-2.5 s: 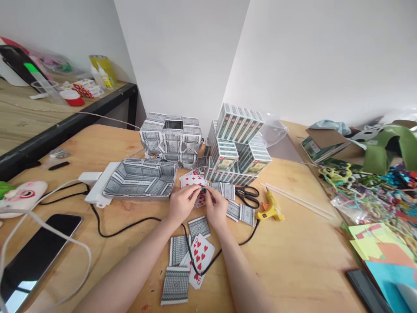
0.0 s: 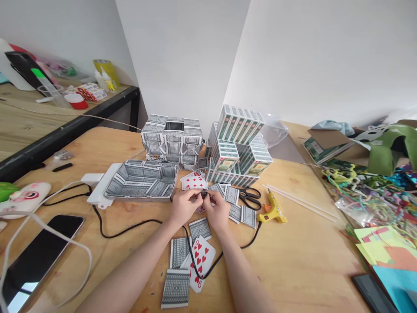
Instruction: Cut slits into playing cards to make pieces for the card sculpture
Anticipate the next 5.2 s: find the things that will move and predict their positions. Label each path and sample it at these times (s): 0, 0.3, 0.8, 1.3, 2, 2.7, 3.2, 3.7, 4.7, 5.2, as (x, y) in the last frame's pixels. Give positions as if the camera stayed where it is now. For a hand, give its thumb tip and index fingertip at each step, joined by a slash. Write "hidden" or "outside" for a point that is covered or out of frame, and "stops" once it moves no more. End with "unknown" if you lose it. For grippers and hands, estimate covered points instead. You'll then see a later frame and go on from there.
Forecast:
left hand: (199, 196)/(203, 193) (198, 196)/(202, 191) (201, 195)/(202, 192) (197, 195)/(202, 190) (199, 194)/(200, 186) (195, 191)/(200, 186) (198, 193)/(206, 188) (196, 192)/(201, 186) (202, 199)/(200, 191) (200, 206)/(202, 208)
right hand: (208, 196)/(205, 194) (209, 198)/(206, 192) (207, 196)/(205, 193) (210, 198)/(206, 192) (207, 194)/(209, 191) (205, 199)/(206, 199) (206, 196)/(205, 196) (208, 193)/(207, 195) (219, 194)/(216, 191) (213, 194)/(211, 184)

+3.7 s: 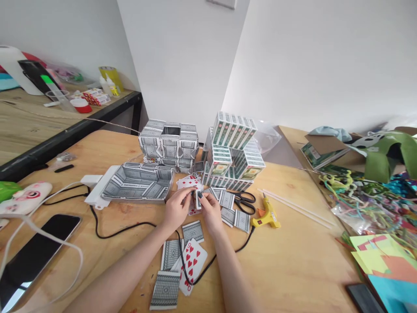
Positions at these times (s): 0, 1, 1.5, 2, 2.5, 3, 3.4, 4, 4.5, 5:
left hand: (190, 195)/(195, 189) (195, 202)/(194, 194) (193, 209)/(194, 211) (192, 211)/(193, 212) (191, 212)/(192, 213) (191, 210)/(192, 212) (192, 213)/(193, 215) (193, 216)/(193, 216) (193, 199)/(193, 194) (193, 197)/(190, 184)
right hand: (201, 196)/(200, 198) (212, 198)/(210, 194) (206, 197)/(205, 188) (201, 198)/(201, 189) (201, 198)/(203, 189) (199, 200)/(200, 189) (198, 201)/(198, 192) (199, 203)/(204, 191) (193, 209)/(207, 189) (202, 200)/(209, 186)

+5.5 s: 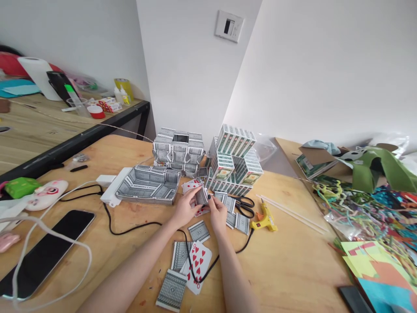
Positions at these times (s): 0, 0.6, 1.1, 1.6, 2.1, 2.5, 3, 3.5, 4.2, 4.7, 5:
left hand: (201, 205)/(202, 188) (197, 207)/(206, 192) (198, 207)/(207, 192) (198, 208)/(207, 194) (198, 209)/(207, 195) (199, 210)/(208, 195) (198, 207)/(204, 192) (198, 207)/(204, 192) (197, 198)/(197, 200) (196, 199)/(197, 202) (194, 194)/(192, 204)
right hand: (209, 198)/(206, 194) (209, 200)/(205, 196) (210, 200)/(207, 199) (209, 200)/(207, 201) (209, 200)/(207, 202) (209, 199)/(207, 203) (205, 202)/(205, 198) (205, 202)/(204, 199) (201, 206)/(203, 199) stops

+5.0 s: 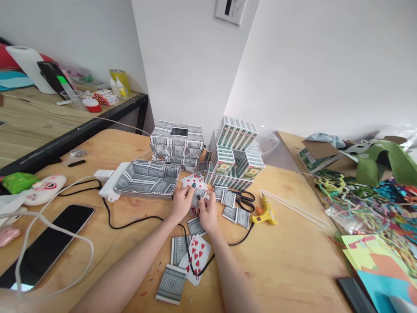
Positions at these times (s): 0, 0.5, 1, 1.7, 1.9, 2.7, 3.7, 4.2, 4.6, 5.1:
folded grey-backed playing cards: (199, 198) (203, 193) (209, 190) (212, 188) (215, 188) (204, 194) (222, 195) (228, 194) stops
left hand: (194, 188)/(192, 198) (197, 191)/(191, 202) (197, 193)/(197, 196) (200, 195)/(197, 185) (194, 190)/(195, 183) (204, 200)/(206, 187) (201, 201)/(199, 186) (198, 194)/(196, 183) stops
right hand: (200, 199)/(203, 196) (204, 197)/(207, 194) (219, 193)/(220, 190) (220, 194)/(224, 188) (220, 194)/(226, 187) (208, 194)/(211, 188) (224, 197)/(230, 187) (212, 196)/(209, 188) (207, 194)/(209, 187) (209, 193)/(210, 192)

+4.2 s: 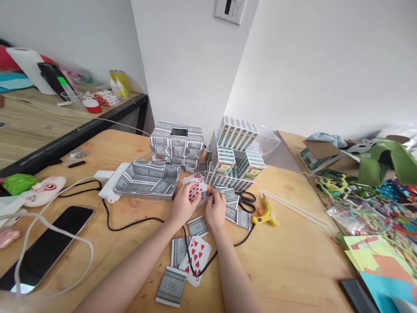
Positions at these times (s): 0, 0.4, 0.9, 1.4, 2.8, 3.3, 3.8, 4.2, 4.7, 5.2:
playing card with red pips: (197, 191) (198, 191) (203, 191) (202, 192) (203, 196) stops
left hand: (199, 195)/(196, 184) (199, 195)/(197, 184) (198, 194)/(195, 182) (201, 196)/(200, 185) (197, 192)/(196, 198) (197, 191)/(195, 199) (198, 193)/(197, 199) (197, 193)/(198, 197) (197, 192)/(196, 200) (200, 196)/(203, 196)

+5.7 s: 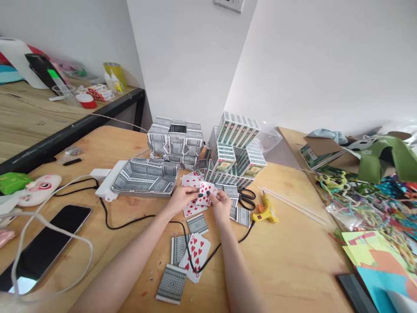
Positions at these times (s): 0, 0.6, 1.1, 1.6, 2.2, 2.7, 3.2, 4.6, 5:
left hand: (201, 196)/(203, 191) (201, 195)/(200, 196) (201, 196)/(199, 196) (204, 195)/(200, 196) (199, 189)/(200, 192) (196, 187)/(194, 193) (194, 188)/(193, 193) (198, 193)/(196, 197) (196, 194)/(196, 198)

